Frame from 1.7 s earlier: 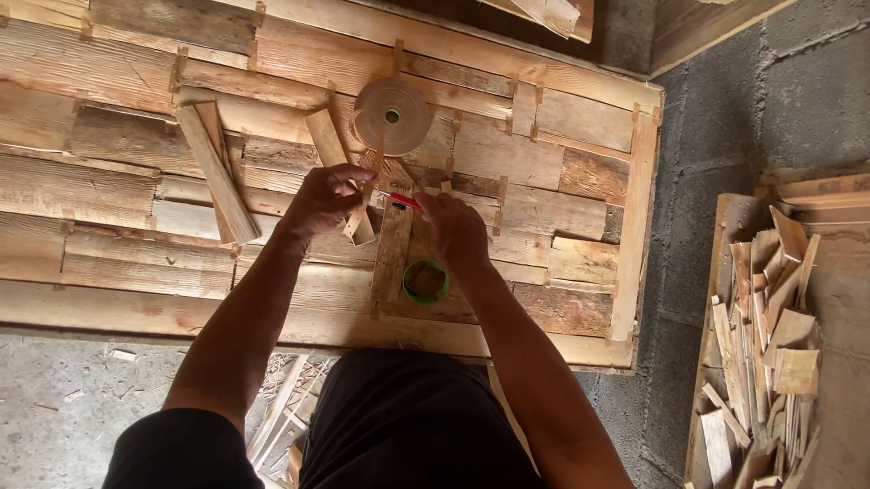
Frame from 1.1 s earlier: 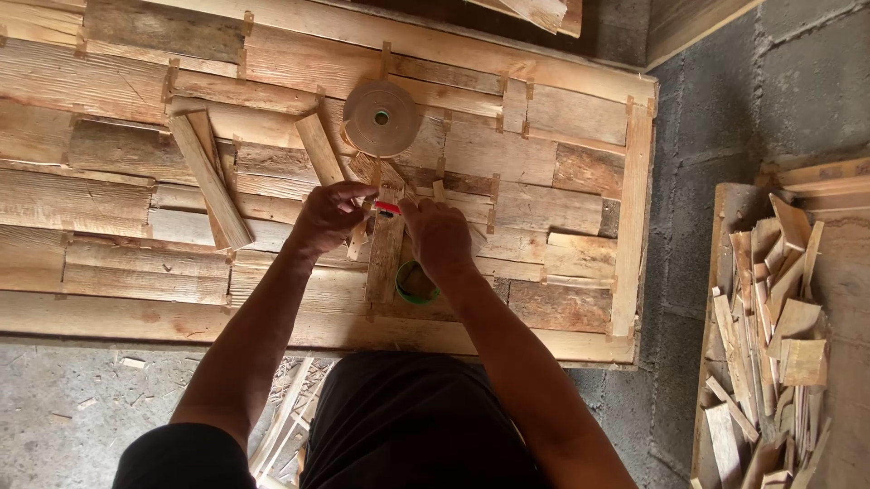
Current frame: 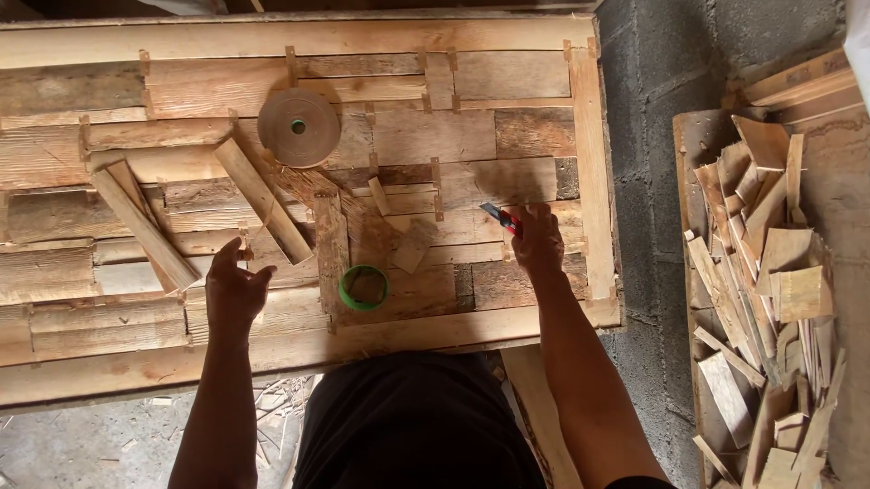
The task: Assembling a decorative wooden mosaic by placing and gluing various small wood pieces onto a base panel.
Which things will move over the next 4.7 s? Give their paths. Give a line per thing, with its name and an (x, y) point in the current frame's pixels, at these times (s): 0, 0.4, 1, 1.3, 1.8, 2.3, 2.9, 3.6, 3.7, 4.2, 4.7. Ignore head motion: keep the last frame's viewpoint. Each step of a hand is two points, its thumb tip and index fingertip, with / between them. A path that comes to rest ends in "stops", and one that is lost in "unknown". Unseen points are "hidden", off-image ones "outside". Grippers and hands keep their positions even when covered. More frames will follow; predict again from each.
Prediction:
red utility knife: (504, 219) (500, 224) (505, 226) (525, 224) (572, 228) (571, 221) (565, 223) (545, 229) (544, 227) (544, 231) (555, 213)
left hand: (273, 269)/(237, 239) (272, 258)/(266, 252) (265, 245)/(246, 231) (278, 253)/(259, 231) (480, 276)/(487, 258) (491, 254)/(509, 222) stops
right hand: (516, 234)/(517, 206) (514, 243)/(516, 208) (516, 246)/(518, 210) (524, 238)/(530, 212) (563, 240)/(580, 221) (562, 234)/(581, 218) (557, 230)/(571, 221) (537, 234)/(553, 225) (540, 231)/(551, 225) (538, 237)/(551, 225) (558, 221)/(561, 202)

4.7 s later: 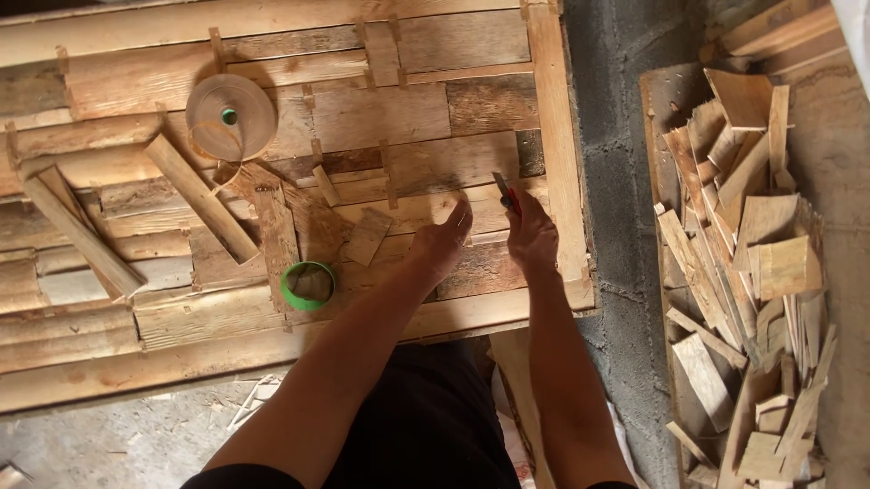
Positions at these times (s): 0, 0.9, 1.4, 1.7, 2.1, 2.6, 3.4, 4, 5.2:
red utility knife: (508, 198) (486, 193) (504, 172) (507, 168) (501, 171) (496, 165) (499, 155) (498, 154) (482, 174)
left hand: (441, 244)/(470, 208) (462, 244)/(467, 213) (459, 239)/(467, 212) (456, 241)/(463, 207) (450, 245)/(464, 207) (463, 239)/(468, 220) (465, 239)/(467, 216) (496, 223)/(489, 201) (453, 228)/(454, 189)
right hand: (512, 207)/(514, 186) (496, 190)/(488, 187) (520, 172)/(505, 167) (514, 175)/(505, 161) (500, 187)/(502, 175) (497, 187)/(497, 169) (502, 174)/(500, 164) (501, 169)/(500, 162) (497, 175)/(478, 170)

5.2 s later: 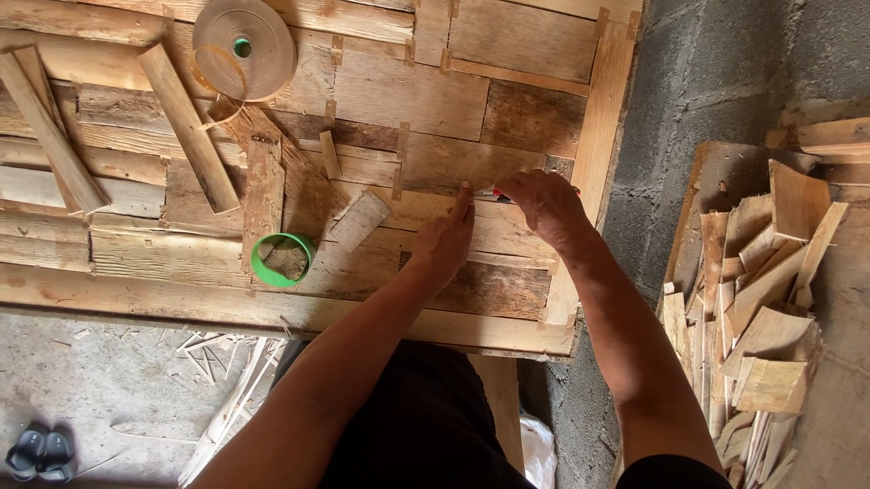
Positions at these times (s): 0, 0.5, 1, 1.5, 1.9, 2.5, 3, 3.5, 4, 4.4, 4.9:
red utility knife: (502, 192) (500, 195) (505, 199) (510, 201) (515, 201) (527, 202) (543, 205) (551, 206) (568, 207) (567, 208) (556, 211)
left hand: (455, 236)/(469, 196) (456, 237)/(470, 196) (462, 231)/(464, 187) (462, 230)/(463, 186) (461, 232)/(462, 185) (459, 230)/(463, 187) (460, 229)/(462, 186) (459, 228)/(462, 185) (461, 230)/(462, 188) (461, 227)/(462, 188) (462, 238)/(470, 225)
right hand: (518, 197)/(499, 187) (521, 203)/(501, 185) (528, 213)/(506, 190) (531, 208)/(511, 195) (540, 211)/(513, 196) (549, 208)/(529, 200) (569, 207)/(541, 202) (574, 209)/(550, 200) (589, 208)/(570, 201) (582, 207)/(566, 205) (555, 218)/(556, 214)

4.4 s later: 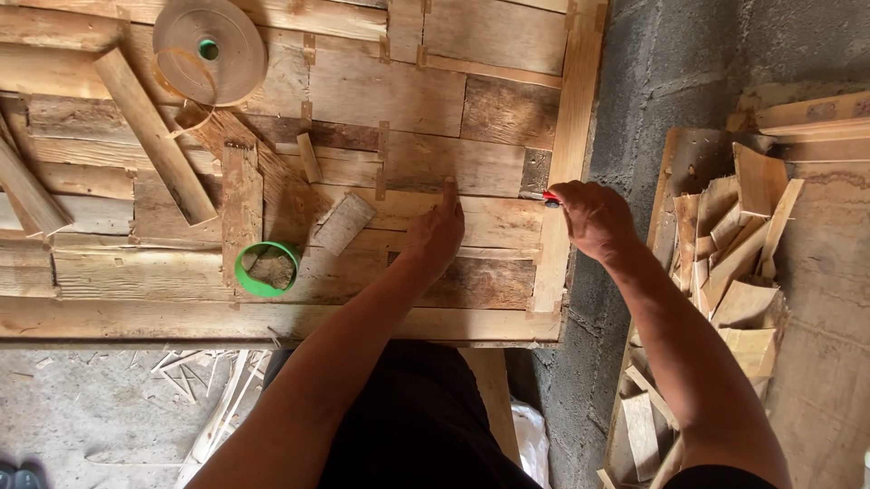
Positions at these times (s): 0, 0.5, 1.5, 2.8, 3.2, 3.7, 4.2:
red utility knife: (553, 197) (543, 200) (554, 200) (533, 191) (527, 209) (515, 167) (500, 154)
left hand: (451, 223)/(449, 185) (453, 234)/(459, 221) (451, 237)/(456, 230) (452, 236)/(456, 231) (452, 235)/(457, 214) (453, 235)/(459, 205) (449, 239)/(455, 224)
right hand: (568, 195)/(552, 194) (541, 208)/(542, 203) (553, 207)/(547, 196) (524, 207)/(526, 191) (526, 215)/(521, 207) (505, 175)/(514, 171) (487, 172)/(502, 161)

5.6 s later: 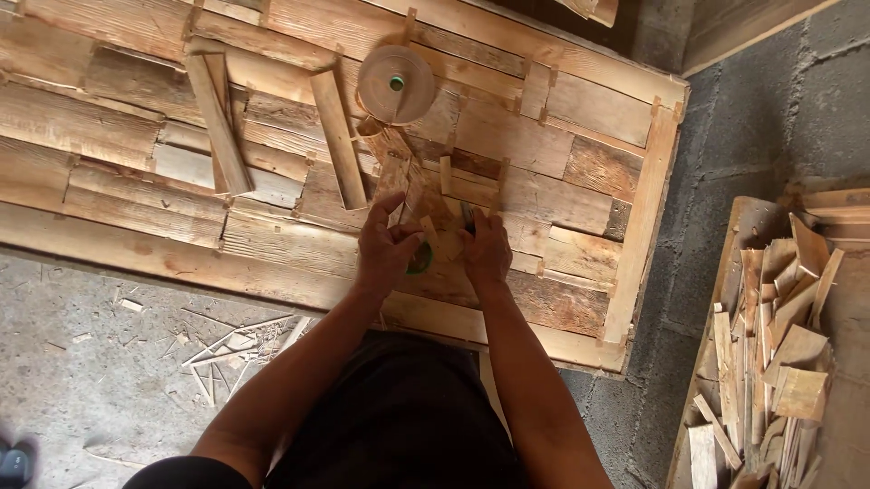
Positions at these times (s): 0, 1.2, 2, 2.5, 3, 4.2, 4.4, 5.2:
red utility knife: (469, 220) (465, 241) (465, 232) (469, 258) (451, 257) (472, 239) (458, 234) (450, 238)
short piece of brown paper tape: (427, 225) (414, 232) (388, 247) (404, 240) (413, 241) (397, 229) (404, 231) (409, 254)
left hand: (421, 235)/(401, 194) (421, 258)/(423, 252) (388, 241)/(392, 221) (406, 244)/(416, 215) (415, 253)/(432, 226) (401, 244)/(398, 184) (401, 240)/(400, 198) (398, 249)/(412, 223)
right hand: (459, 233)/(476, 209) (421, 256)/(422, 260) (465, 241)/(477, 236) (478, 267)/(476, 252) (466, 261)/(467, 247) (472, 252)/(478, 244) (461, 251)/(470, 241) (430, 247)/(429, 243)

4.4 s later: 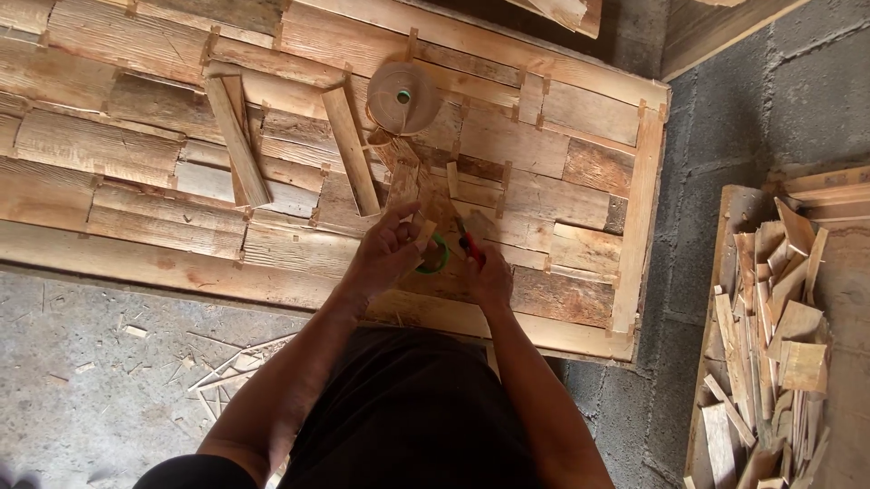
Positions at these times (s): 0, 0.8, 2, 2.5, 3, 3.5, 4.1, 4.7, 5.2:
short piece of brown paper tape: (426, 235) (431, 256) (423, 245) (427, 251) (417, 245) (420, 247) (417, 247) (413, 248) (419, 254)
left hand: (423, 243)/(420, 204) (422, 251)/(432, 228) (411, 261)/(402, 255) (415, 257)/(403, 251) (415, 252)/(402, 248) (425, 247)/(396, 240) (421, 248)/(404, 238) (419, 251)/(398, 245) (422, 249)/(393, 239)
right hand: (470, 259)/(478, 249) (452, 249)/(450, 245) (429, 257)/(427, 250) (430, 251)/(433, 246) (422, 259)/(421, 248) (425, 262)/(421, 257) (422, 264)/(423, 255) (417, 262)/(414, 258) (427, 270)/(416, 263)

